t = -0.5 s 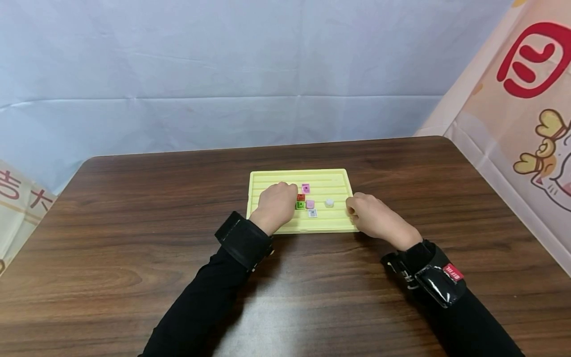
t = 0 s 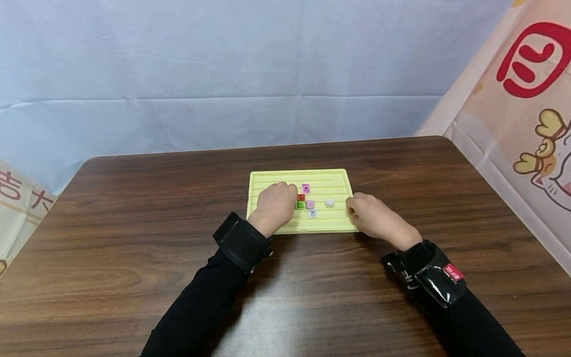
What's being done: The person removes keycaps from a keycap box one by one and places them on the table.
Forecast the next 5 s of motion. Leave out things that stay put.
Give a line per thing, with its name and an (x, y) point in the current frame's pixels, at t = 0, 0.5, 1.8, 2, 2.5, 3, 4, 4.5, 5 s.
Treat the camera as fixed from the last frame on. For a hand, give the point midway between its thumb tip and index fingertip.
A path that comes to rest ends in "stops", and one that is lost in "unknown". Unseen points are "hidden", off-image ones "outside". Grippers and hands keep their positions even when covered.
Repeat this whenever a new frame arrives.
left hand: (297, 201) (297, 204) (291, 206) (291, 207) (287, 216) (284, 225) (288, 244) (287, 244) (287, 237)

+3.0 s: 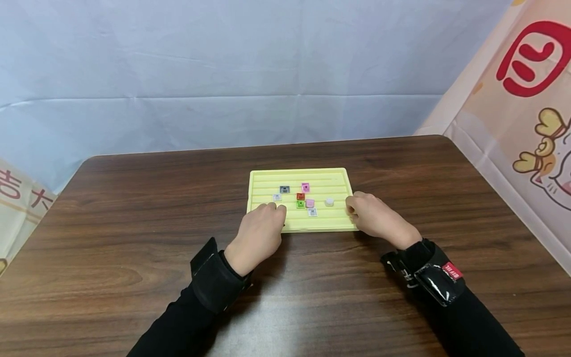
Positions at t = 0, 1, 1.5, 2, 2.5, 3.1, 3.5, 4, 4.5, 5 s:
left hand: (284, 224) (287, 243) (287, 243) (286, 236) (285, 232) (283, 233) (279, 231) (275, 227) (267, 222) (267, 223)

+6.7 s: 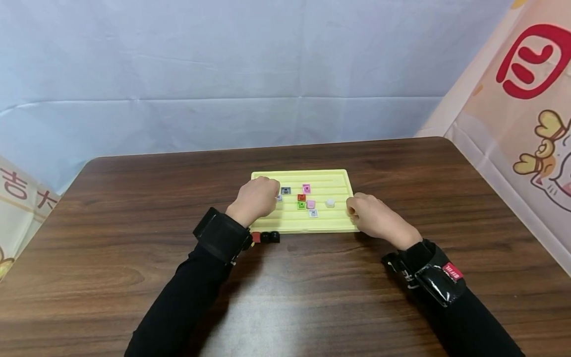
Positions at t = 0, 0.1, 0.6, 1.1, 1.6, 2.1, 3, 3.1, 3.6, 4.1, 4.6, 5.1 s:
left hand: (278, 196) (277, 195) (279, 194) (284, 193) (283, 191) (280, 192) (279, 214) (279, 216) (280, 220) (281, 221) (284, 221) (287, 224)

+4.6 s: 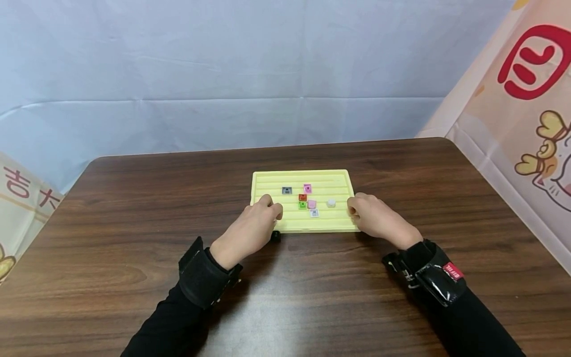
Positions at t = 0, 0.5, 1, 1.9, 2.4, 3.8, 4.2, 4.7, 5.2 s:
left hand: (285, 221) (288, 223) (292, 228) (301, 243) (297, 246) (295, 242) (295, 243) (290, 244) (297, 243)

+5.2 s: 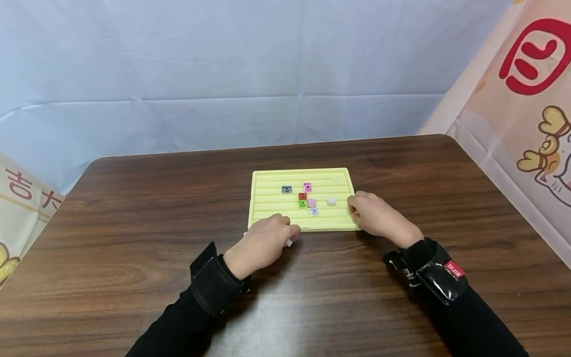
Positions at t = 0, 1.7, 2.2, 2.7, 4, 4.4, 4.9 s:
left hand: (297, 242) (293, 236) (291, 234) (295, 238) (272, 222) (275, 216) (283, 201)

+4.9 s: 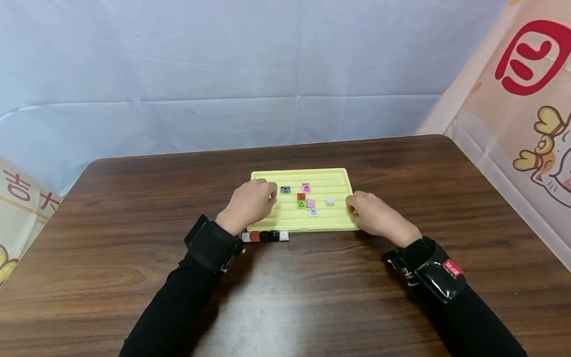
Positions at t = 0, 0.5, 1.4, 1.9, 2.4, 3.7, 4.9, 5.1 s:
left hand: (281, 200) (288, 190) (290, 191) (288, 189) (290, 189) (291, 185) (283, 209) (285, 211)

